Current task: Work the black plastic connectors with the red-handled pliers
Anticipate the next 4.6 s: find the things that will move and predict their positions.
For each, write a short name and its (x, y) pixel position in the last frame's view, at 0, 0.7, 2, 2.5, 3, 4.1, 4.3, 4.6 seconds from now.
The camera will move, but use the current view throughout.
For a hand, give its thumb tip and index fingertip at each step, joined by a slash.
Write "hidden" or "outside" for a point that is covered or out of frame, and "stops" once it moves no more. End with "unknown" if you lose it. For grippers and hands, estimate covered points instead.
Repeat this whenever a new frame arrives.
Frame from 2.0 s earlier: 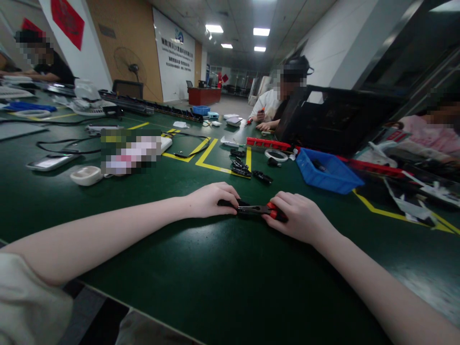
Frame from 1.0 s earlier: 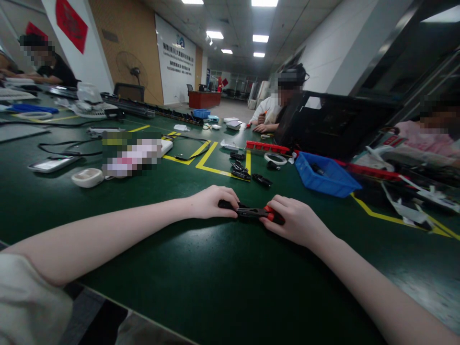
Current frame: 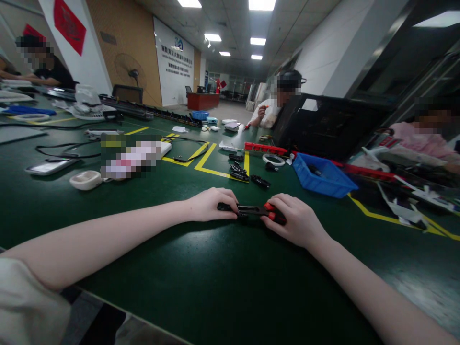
red-handled needle-nose pliers: (266, 212) (264, 213) (268, 212) (273, 217) (280, 213) (275, 220) stops
right hand: (264, 216)/(267, 209) (262, 216)/(267, 215) (275, 223)/(271, 200) (281, 230)/(287, 209) (289, 225)/(292, 204) (284, 234)/(284, 213) stops

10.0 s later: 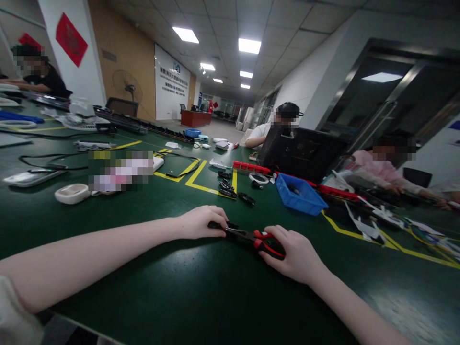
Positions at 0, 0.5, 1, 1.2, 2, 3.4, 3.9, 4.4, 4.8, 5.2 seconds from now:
right hand: (262, 251)/(263, 234) (261, 251)/(261, 233) (263, 250)/(263, 234) (262, 250)/(262, 234) (262, 250)/(262, 235) (261, 252)/(261, 236) (272, 240)/(261, 234) (274, 239)/(261, 232) (262, 254)/(261, 233) (265, 250)/(263, 230)

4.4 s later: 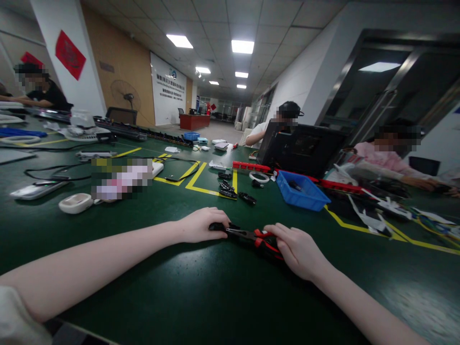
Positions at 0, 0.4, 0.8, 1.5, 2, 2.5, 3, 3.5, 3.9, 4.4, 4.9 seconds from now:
right hand: (276, 237)/(263, 231) (265, 254)/(263, 233) (268, 249)/(265, 229) (268, 251)/(266, 236) (266, 252)/(265, 237) (268, 252)/(266, 238) (266, 252)/(265, 239) (266, 253)/(265, 239) (265, 252)/(264, 236) (266, 251)/(264, 235) (269, 251)/(267, 235)

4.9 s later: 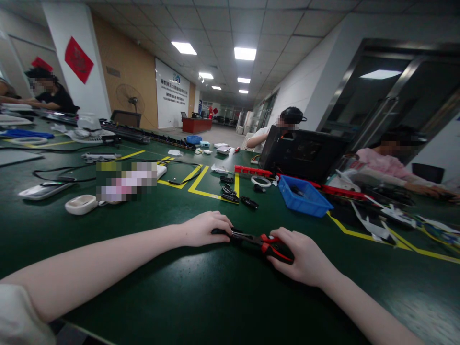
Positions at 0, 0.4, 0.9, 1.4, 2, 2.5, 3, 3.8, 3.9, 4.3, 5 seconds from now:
left hand: (229, 241)/(232, 238) (229, 241)/(233, 239) (229, 241)/(233, 238) (229, 241)/(233, 239) (229, 240)/(241, 232) (229, 239)/(242, 232) (229, 239)/(240, 233) (228, 240)/(231, 237) stops

